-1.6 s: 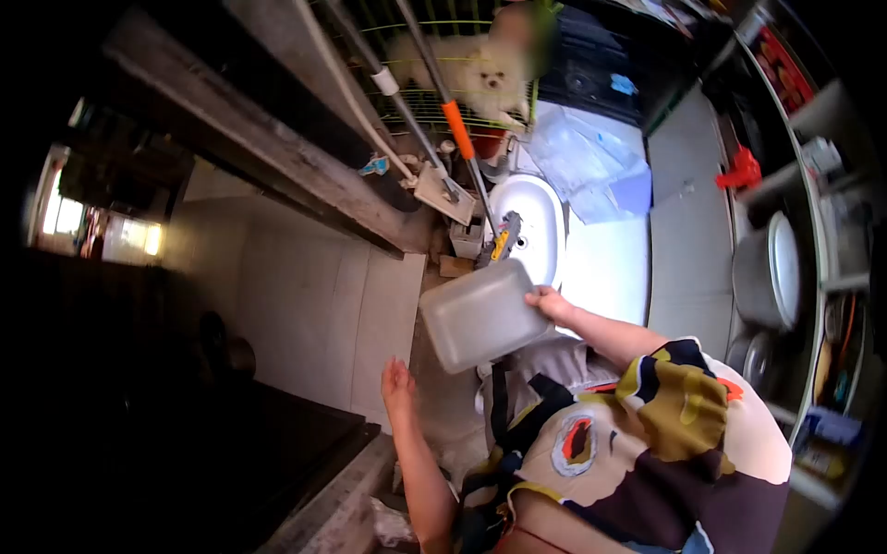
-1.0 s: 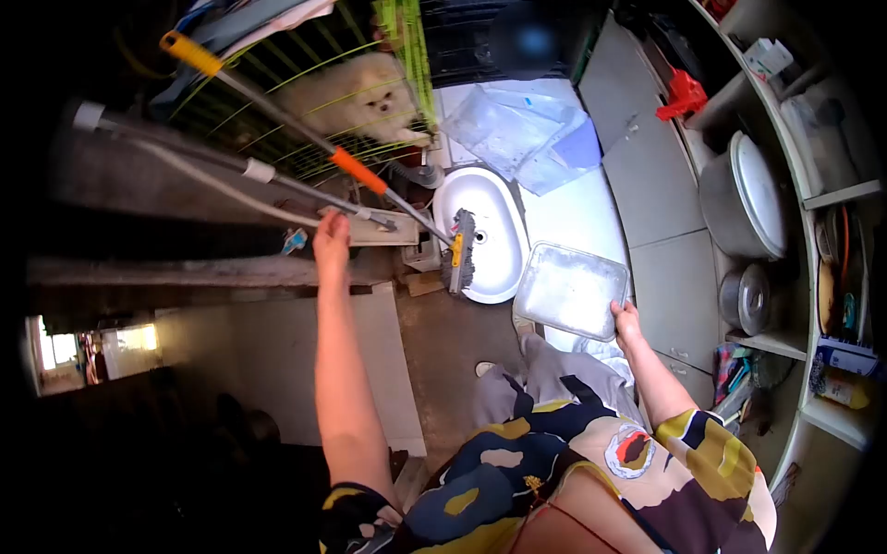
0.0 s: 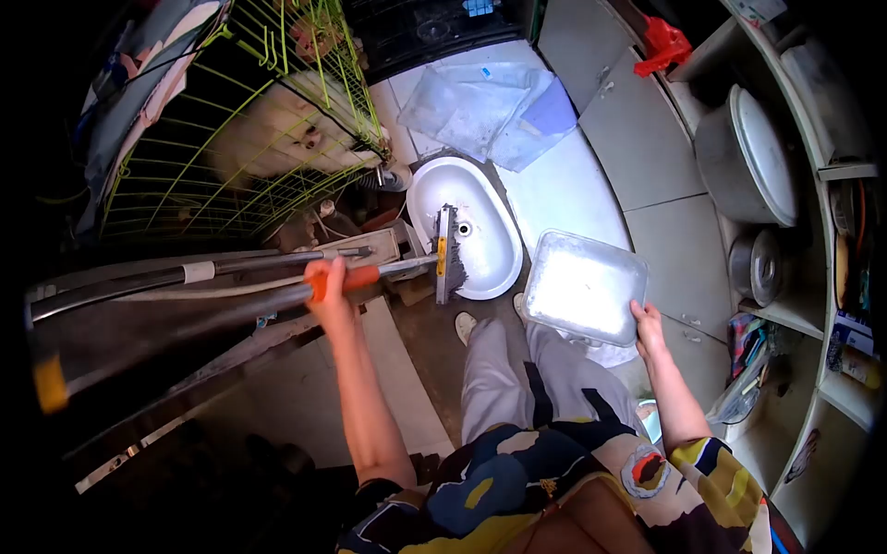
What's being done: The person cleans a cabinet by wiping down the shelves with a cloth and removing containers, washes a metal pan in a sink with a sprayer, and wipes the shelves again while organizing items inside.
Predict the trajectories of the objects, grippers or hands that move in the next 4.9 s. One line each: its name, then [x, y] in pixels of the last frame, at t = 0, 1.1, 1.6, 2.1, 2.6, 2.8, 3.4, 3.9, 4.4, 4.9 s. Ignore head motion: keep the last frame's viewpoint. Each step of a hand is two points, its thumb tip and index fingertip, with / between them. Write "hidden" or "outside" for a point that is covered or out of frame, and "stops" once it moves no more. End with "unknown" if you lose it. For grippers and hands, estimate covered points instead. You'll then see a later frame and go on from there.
mop with orange grip: [349, 280] [288, 341] [291, 323] stops
rectangular metal pan: [585, 288] [559, 270] [554, 272] [537, 272] [525, 260] [527, 259] [523, 269] [527, 261] [531, 273] [501, 285]
translucent plastic tray lid: [585, 288] [559, 270] [554, 272] [537, 272] [525, 260] [527, 259] [523, 269] [527, 261] [531, 273] [501, 285]
small plastic scrap: hidden [445, 223] [445, 223] [445, 223] [446, 217] [442, 228] [470, 236] [463, 230] [457, 273] [473, 475]
left hand: [336, 260]/[330, 272] [248, 339]/[245, 337] [279, 320]/[278, 329] [432, 250]/[434, 243] [448, 224]/[450, 219] [442, 233]/[442, 233] [450, 244]/[450, 245] [467, 234]/[467, 235] [450, 280]/[449, 280] [480, 477]/[478, 481]
right hand: [633, 301]/[629, 297] [608, 269]/[604, 264] [601, 274]/[597, 269] [570, 273]/[574, 267] [553, 258]/[559, 251] [554, 259]/[559, 253] [552, 269]/[554, 266] [554, 259]/[558, 257] [556, 274]/[560, 271] [528, 266]/[530, 261]

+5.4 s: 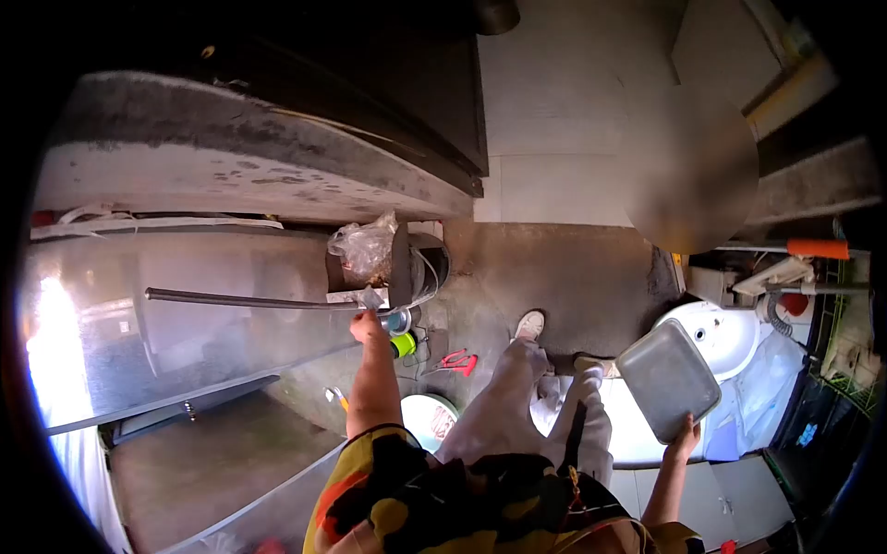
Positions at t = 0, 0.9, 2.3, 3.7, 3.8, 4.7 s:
rectangular metal pan: [668, 379] hidden [675, 432] [678, 404] stops
translucent plastic tray lid: [668, 379] hidden [675, 432] [678, 404] stops
crumpled clear plastic bag: [363, 247] [362, 240] [725, 345] [703, 319] [702, 327] [721, 334]
left hand: [371, 309]/[365, 311] [372, 243]/[357, 229] [712, 356]/[721, 358] [706, 319]/[708, 322] [707, 328]/[710, 331] [715, 341]/[723, 340]

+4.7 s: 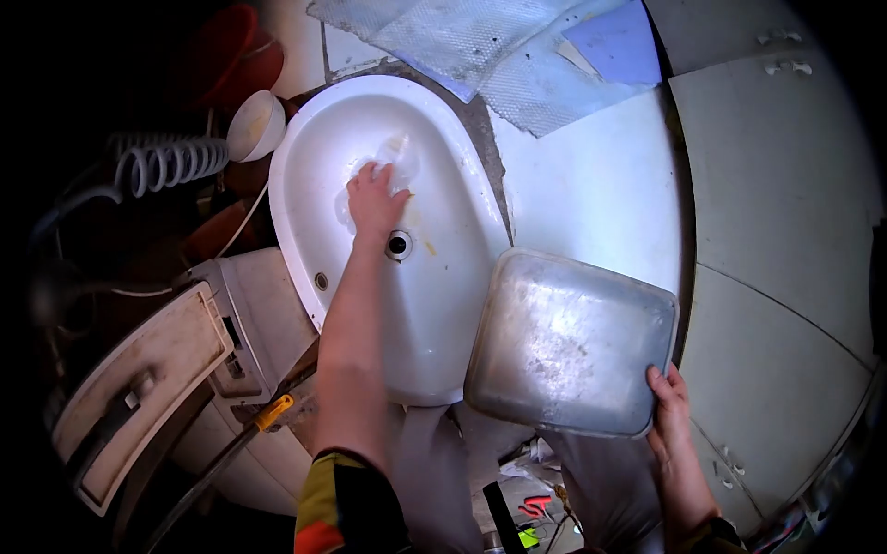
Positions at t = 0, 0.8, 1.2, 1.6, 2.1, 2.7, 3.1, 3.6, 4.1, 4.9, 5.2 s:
rectangular metal pan: [571, 343] [568, 350] [559, 360] [569, 366] [556, 374] [543, 396] [547, 398] [551, 389] [553, 371] [546, 380] [556, 369]
translucent plastic tray lid: [571, 343] [568, 350] [559, 360] [569, 366] [556, 374] [543, 396] [547, 398] [551, 389] [553, 371] [546, 380] [556, 369]
crumpled clear plastic bag: [381, 177] [372, 185] [394, 269] [404, 240] [428, 286] [327, 297] [332, 333] [403, 308] [402, 286] [351, 224] [403, 233]
left hand: [400, 191]/[390, 167] [369, 186]/[370, 180] [387, 288]/[394, 278] [422, 244]/[438, 230] [451, 291]/[450, 287] [350, 287]/[350, 275] [341, 330]/[341, 323] [401, 311]/[396, 299] [419, 283]/[420, 277] [348, 219]/[351, 216] [410, 233]/[409, 222]
right hand: [654, 369]/[646, 356] [652, 374]/[642, 362] [641, 385]/[632, 372] [647, 389]/[641, 376] [637, 394]/[630, 381] [624, 414]/[616, 397] [625, 415]/[614, 399] [631, 406]/[620, 392] [636, 391]/[625, 378] [633, 397]/[622, 381] [641, 389]/[631, 374]

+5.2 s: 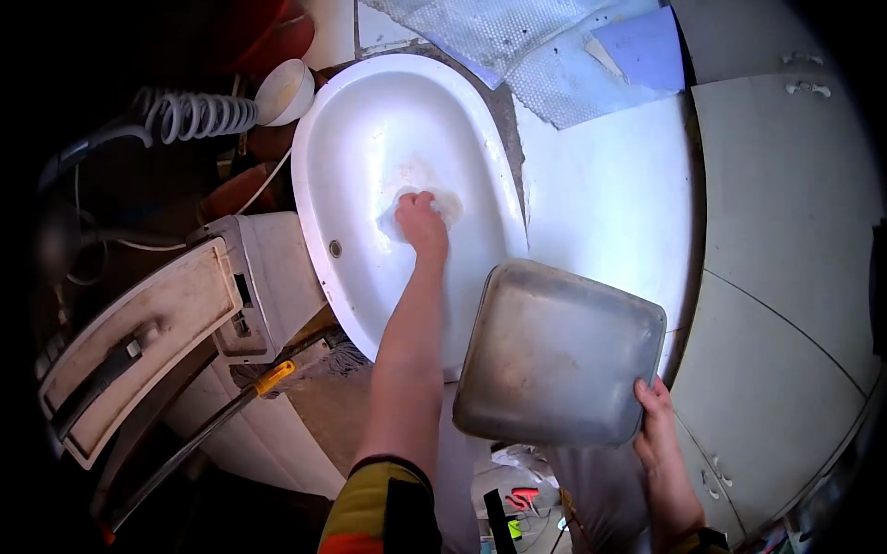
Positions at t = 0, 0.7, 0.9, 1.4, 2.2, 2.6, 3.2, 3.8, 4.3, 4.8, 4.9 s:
rectangular metal pan: [560, 353] [585, 493] outside outside outside outside outside [460, 314] [416, 237] [403, 216] [403, 216]
translucent plastic tray lid: [560, 353] outside outside outside outside outside outside [454, 335] [409, 247] [392, 224] [392, 224]
crumpled clear plastic bag: [420, 209] [260, 457] outside outside outside outside hidden hidden hidden hidden hidden
left hand: [426, 210]/[427, 199] [257, 458]/[237, 418] outside/[221, 535] outside outside outside outside outside outside outside outside
right hand: [641, 381]/[632, 366] [697, 505]/[685, 464] outside unknown

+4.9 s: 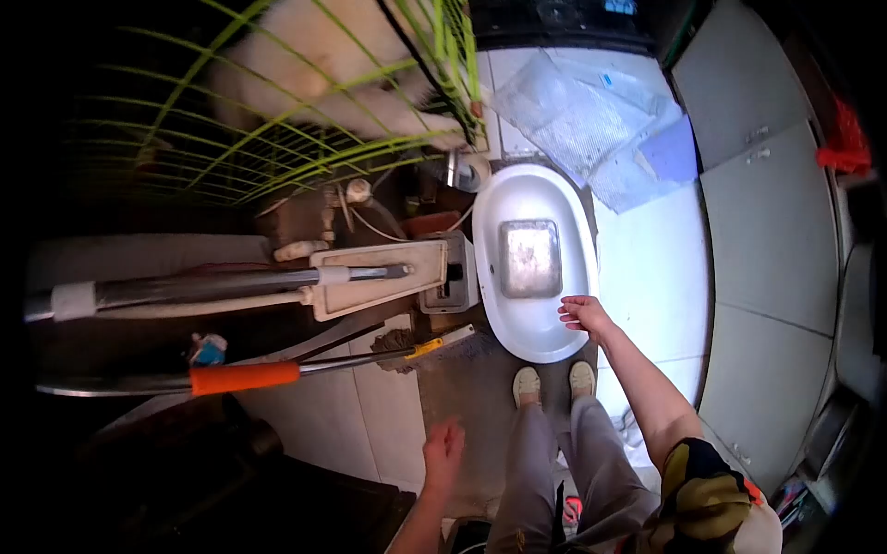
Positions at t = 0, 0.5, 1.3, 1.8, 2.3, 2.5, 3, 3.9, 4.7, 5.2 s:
translucent plastic tray lid: [529, 258] [529, 258] [529, 258] [529, 258] [529, 258] [529, 258] [529, 258] [529, 257] [514, 227] [514, 238]
metal sprayer with coiled hose: [459, 170] [459, 170] [450, 185] [422, 188] [477, 296] [513, 299] [532, 301] [549, 291] [558, 271] [569, 317]
left hand: [459, 433]/[457, 420] [453, 303]/[450, 282] [422, 241]/[424, 227] [421, 220]/[419, 207] [490, 299]/[475, 281] [529, 301]/[510, 282] [529, 296]/[521, 300] [510, 288]/[500, 287] [507, 246]/[499, 245] [506, 260]/[497, 260]
right hand: [564, 305]/[561, 301] [530, 277]/[522, 271] [447, 200]/[441, 209] [429, 201]/[440, 193] [482, 324]/[488, 297] [514, 321]/[519, 304] [525, 311]/[526, 303] [548, 300]/[538, 308] [556, 281]/[544, 287] [566, 322]/[553, 325]

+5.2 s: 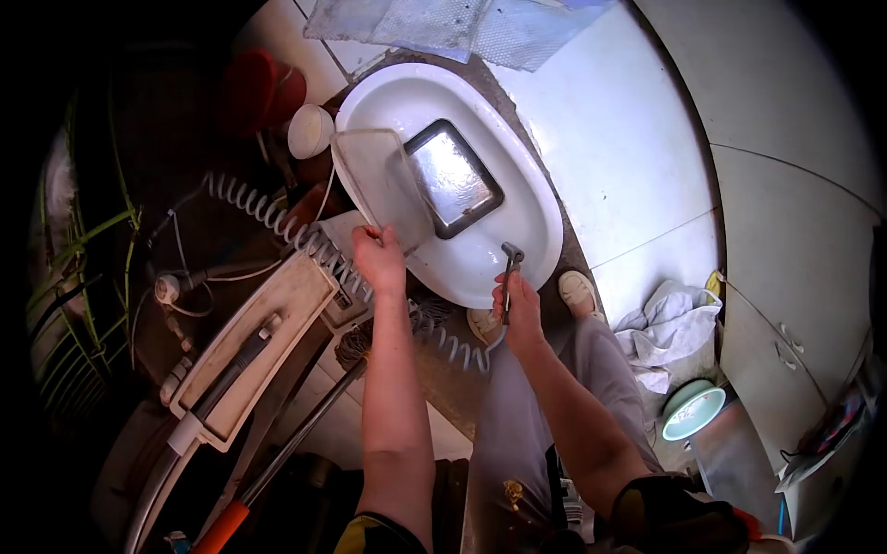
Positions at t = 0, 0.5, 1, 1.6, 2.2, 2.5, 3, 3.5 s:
translucent plastic tray lid: [383, 190] [430, 191] [460, 204] [448, 186] [454, 177] stops
metal sprayer with coiled hose: [510, 266] [500, 217] [534, 197] [464, 221] [466, 227] [459, 237] [168, 295] [164, 262]
left hand: [387, 227]/[374, 234] [413, 231]/[407, 235] [439, 247]/[438, 241] [429, 241]/[412, 230] [458, 276]/[450, 256] [478, 409]/[471, 392] [495, 423]/[496, 412] [422, 485]/[420, 478]
right hand: [511, 271]/[495, 280] [506, 227]/[488, 237] [538, 208]/[519, 216] [466, 224]/[462, 243] [471, 221]/[458, 238] [445, 235]/[453, 227] [201, 337]/[180, 291] [165, 289]/[168, 260]

